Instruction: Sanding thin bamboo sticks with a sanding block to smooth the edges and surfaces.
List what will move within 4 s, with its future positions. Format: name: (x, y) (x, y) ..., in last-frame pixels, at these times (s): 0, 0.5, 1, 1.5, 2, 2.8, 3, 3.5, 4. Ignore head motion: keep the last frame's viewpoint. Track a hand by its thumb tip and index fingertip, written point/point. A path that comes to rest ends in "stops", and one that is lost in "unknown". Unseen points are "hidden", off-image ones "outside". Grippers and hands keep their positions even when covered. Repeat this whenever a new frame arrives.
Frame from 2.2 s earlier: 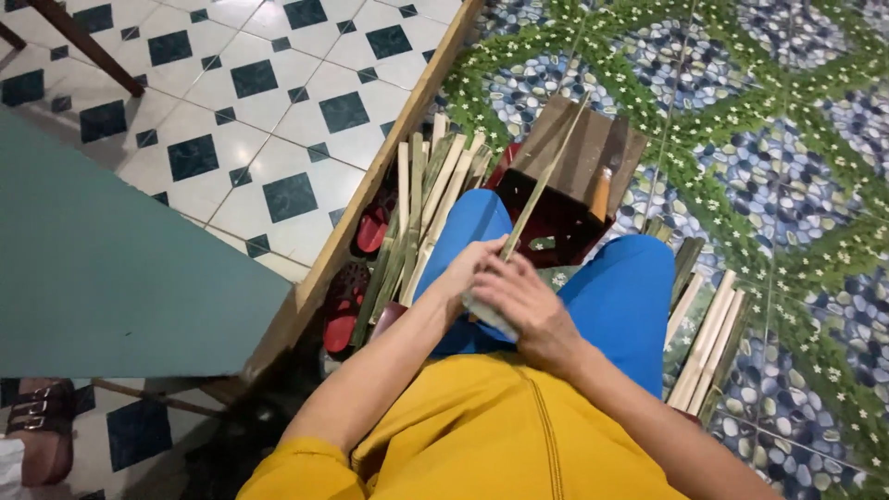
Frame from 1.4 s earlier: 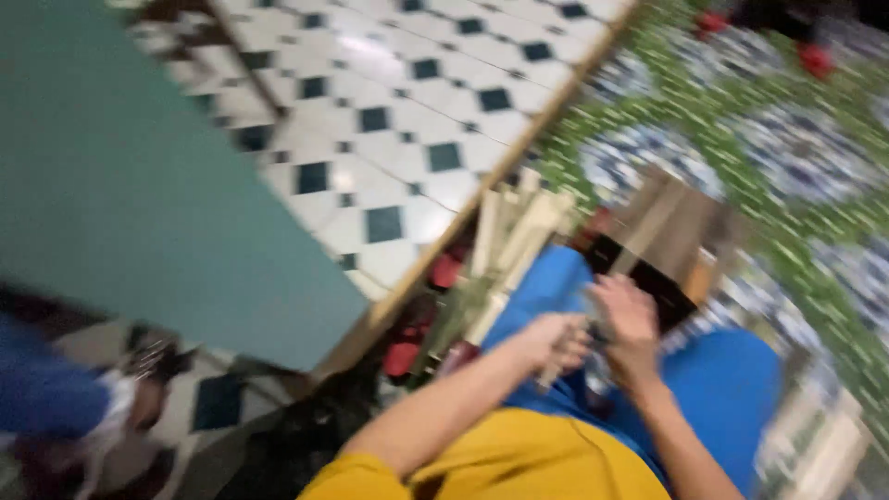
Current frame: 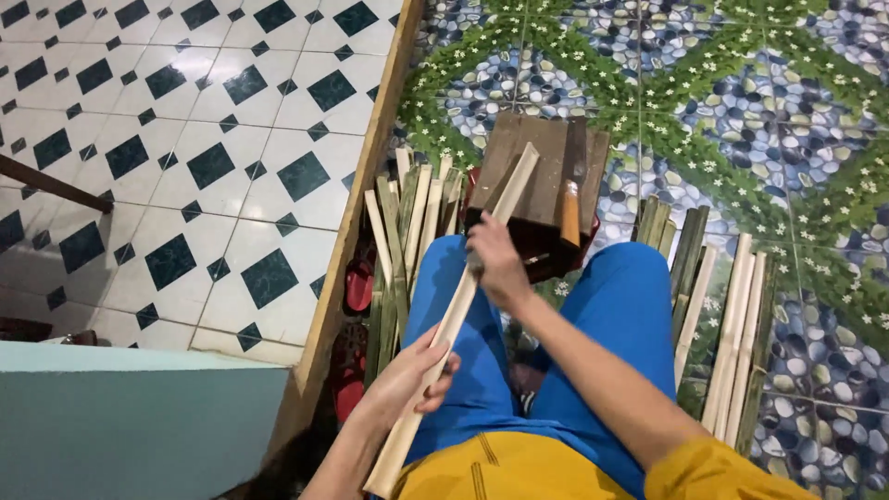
long flat bamboo strip: (460, 306) (464, 291) (466, 282) (463, 284) (456, 302) (468, 290) (465, 293) stops
gray sandpaper piece: (475, 258) (517, 168) (516, 179) (502, 202) (492, 216) (469, 304) (457, 341) (492, 298) (479, 347)
left hand: (448, 345)/(454, 322) (453, 346)/(444, 320) (444, 347)/(441, 328) (444, 338)/(443, 325) (447, 337)/(458, 325) (436, 317)/(465, 328) (435, 316)/(461, 330) (445, 326)/(465, 337) (470, 366)/(464, 348)
right hand: (484, 248)/(466, 249) (541, 185)/(517, 151) (515, 187)/(526, 158) (527, 218)/(508, 181) (509, 226)/(491, 198) (483, 309)/(462, 288) (466, 337)/(446, 317) (495, 306)/(494, 290) (480, 343)/(484, 321)

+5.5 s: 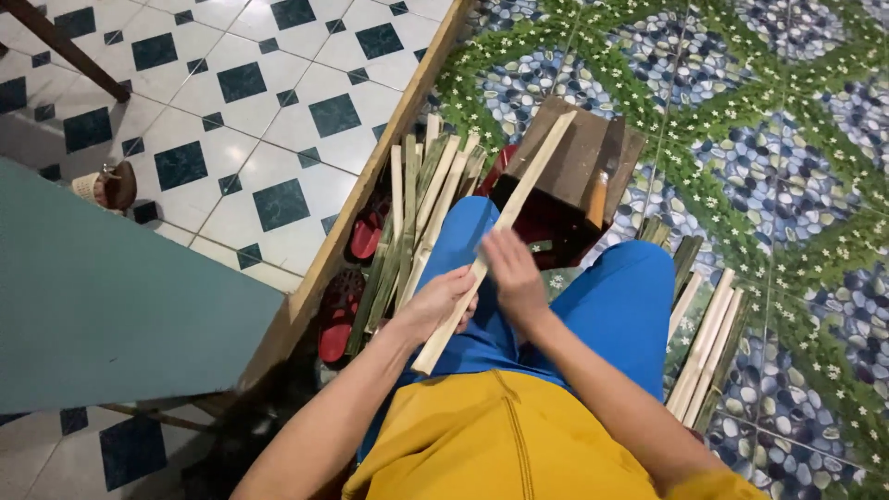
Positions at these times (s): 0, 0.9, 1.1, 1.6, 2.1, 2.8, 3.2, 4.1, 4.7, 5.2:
long flat bamboo strip: (499, 233) (493, 227) (494, 227) (495, 226) (490, 219) (490, 224) (494, 227) (524, 197) stops
gray sandpaper piece: (485, 258) (539, 144) (540, 139) (543, 127) (547, 115) hidden hidden hidden hidden hidden
left hand: (475, 275)/(483, 271) (463, 271)/(484, 269) (459, 279)/(482, 276) (460, 279)/(482, 276) (456, 286)/(485, 284) (465, 267)/(472, 282) (464, 279)/(472, 287) (469, 277)/(476, 287) (475, 267)/(472, 297) (475, 271)/(479, 292)
right hand: (501, 260)/(484, 237) (548, 158)/(543, 128) (577, 144)/(563, 102) (571, 126)/(569, 92) (541, 125)/(546, 99) (482, 242)/(470, 218) (484, 257)/(466, 238) (503, 255)/(480, 230) (496, 253)/(476, 229) (491, 246)/(480, 226)

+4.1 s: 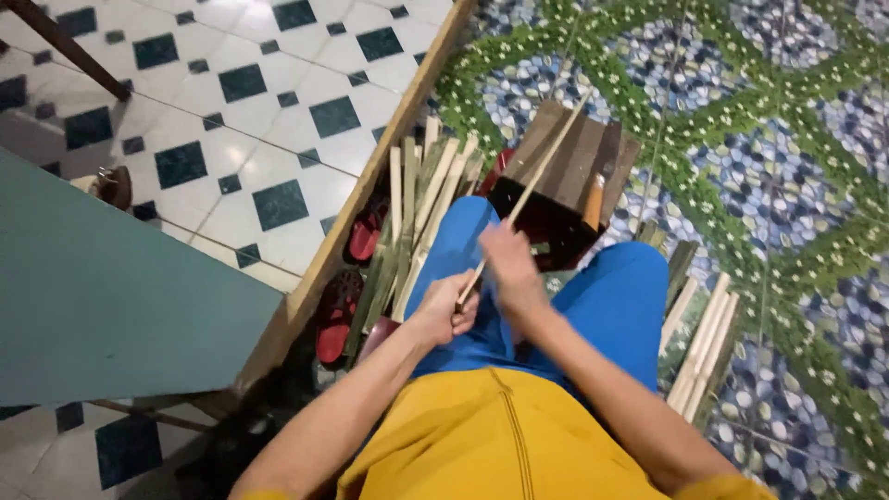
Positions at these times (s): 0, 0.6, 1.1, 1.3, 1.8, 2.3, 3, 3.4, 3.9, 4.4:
gray sandpaper piece: hidden hidden hidden hidden (525, 200) hidden hidden (469, 277) (508, 232) (484, 253)
left hand: (470, 276)/(477, 286) (476, 266)/(473, 296) (476, 270)/(480, 290) (475, 272)/(485, 287) (477, 280)/(488, 295) (460, 260)/(483, 305) (443, 254)/(481, 292) (444, 257)/(484, 292) (458, 261)/(477, 308) (474, 272)/(483, 294)
right hand: (504, 254)/(482, 229) (497, 252)/(477, 228) (492, 245)/(481, 225) (515, 218)/(503, 200) (537, 200)/(521, 191) (475, 288)/(477, 231) (494, 255)/(474, 228) (481, 273)/(467, 241) (491, 254)/(472, 231) (498, 241)/(486, 226)

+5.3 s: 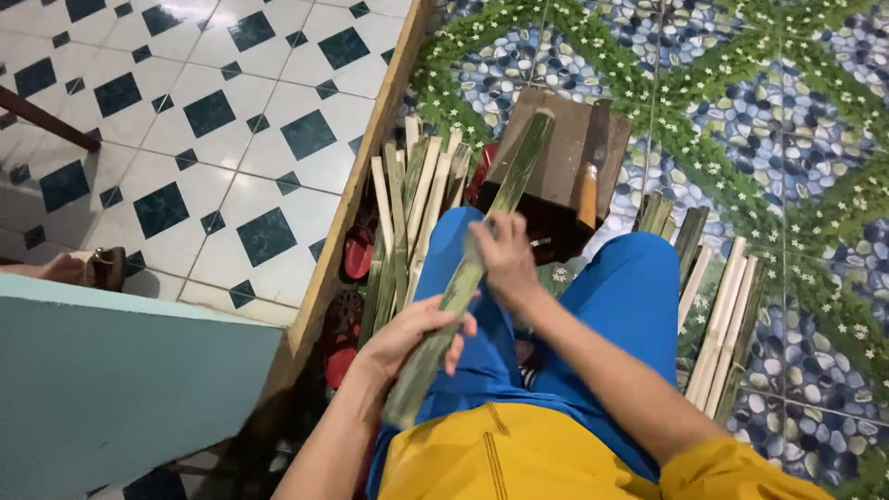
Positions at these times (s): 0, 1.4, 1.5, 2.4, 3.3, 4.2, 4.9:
long flat bamboo strip: (472, 264) (467, 265) (468, 261) (477, 253) (473, 245) (462, 239) (460, 244)
gray sandpaper piece: (475, 247) (519, 141) (514, 148) (522, 165) (504, 197) (518, 124) (501, 152)
left hand: (459, 313)/(475, 316) (456, 313)/(445, 290) (457, 313)/(444, 289) (465, 305)/(457, 294) (450, 276)/(479, 292) (432, 276)/(463, 286) (434, 273)/(464, 284)
right hand: (478, 237)/(470, 227) (546, 157)/(524, 123) (545, 172)/(520, 134) (551, 175)/(535, 148) (526, 200)/(512, 172) (537, 141)/(525, 107) (527, 159)/(503, 133)

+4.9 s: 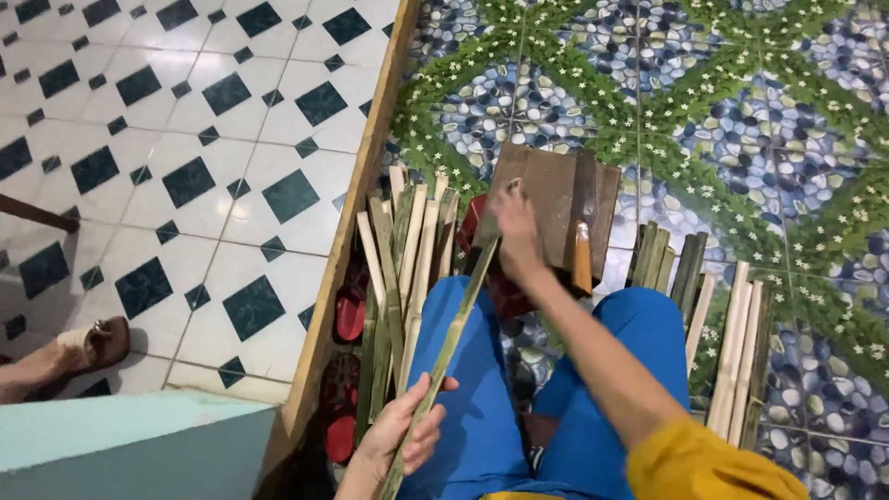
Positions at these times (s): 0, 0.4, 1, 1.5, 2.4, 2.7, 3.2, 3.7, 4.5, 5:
long flat bamboo strip: (453, 339) (465, 346) (466, 345) (464, 348) (463, 370) (483, 336) (509, 290) (503, 304) stops
gray sandpaper piece: (489, 222) (499, 232) (493, 241) (498, 222) hidden hidden (483, 325) (446, 426) (461, 401) (459, 410)
left hand: (428, 375)/(461, 385) (454, 383)/(476, 395) (463, 400)/(476, 395) (463, 416)/(473, 382) (464, 417)/(469, 399) (461, 427)/(467, 417) (466, 430)/(474, 392) (452, 438)/(469, 399) (442, 426)/(468, 399) (444, 428)/(469, 400)
right hand: (517, 229)/(490, 203) (520, 239)/(490, 219) (525, 245)/(487, 224) (520, 229)/(493, 207) (473, 354)/(445, 336) (483, 292)/(477, 286) (481, 333)/(470, 314) (463, 415)/(434, 396) (470, 407)/(446, 387) (461, 401)/(431, 387)

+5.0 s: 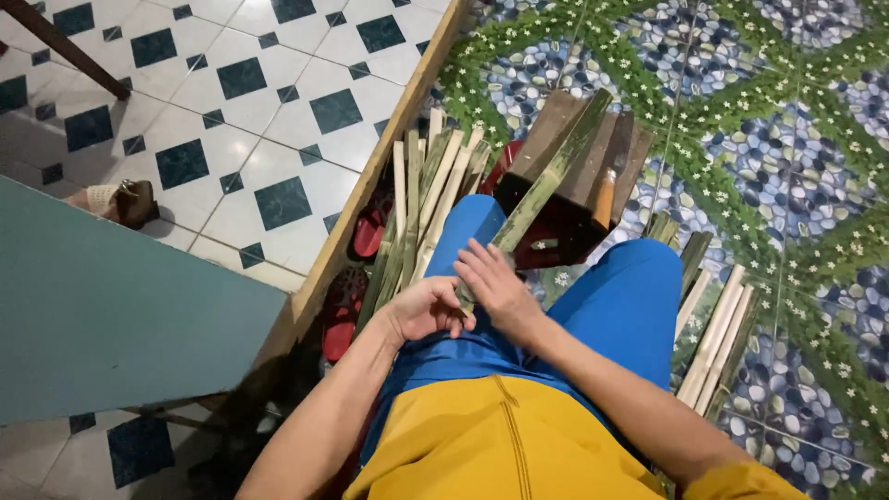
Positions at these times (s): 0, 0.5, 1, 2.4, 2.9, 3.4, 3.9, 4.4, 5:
long flat bamboo strip: (533, 201) (512, 231) (506, 228) (505, 222) (471, 272) (485, 257) (486, 246) (491, 237) (489, 233)
gray sandpaper piece: (479, 278) (474, 271) hidden (480, 252) (481, 242) (511, 201) (561, 142) (545, 153) (542, 169)
left hand: (456, 303)/(482, 288) (474, 290)/(491, 279) (472, 296)/(482, 288) (466, 266)/(480, 272) (471, 264)/(482, 286) (485, 273)/(487, 268) (481, 267)/(485, 281) (481, 263)/(487, 283) (475, 254)/(490, 267)
right hand: (482, 271)/(459, 253) (482, 255)/(468, 243) (505, 231)/(488, 217) (496, 237)/(480, 221) (495, 236)/(484, 228) (523, 194)/(511, 189) (568, 164)/(572, 127) (559, 172)/(555, 137) (557, 174)/(547, 145)

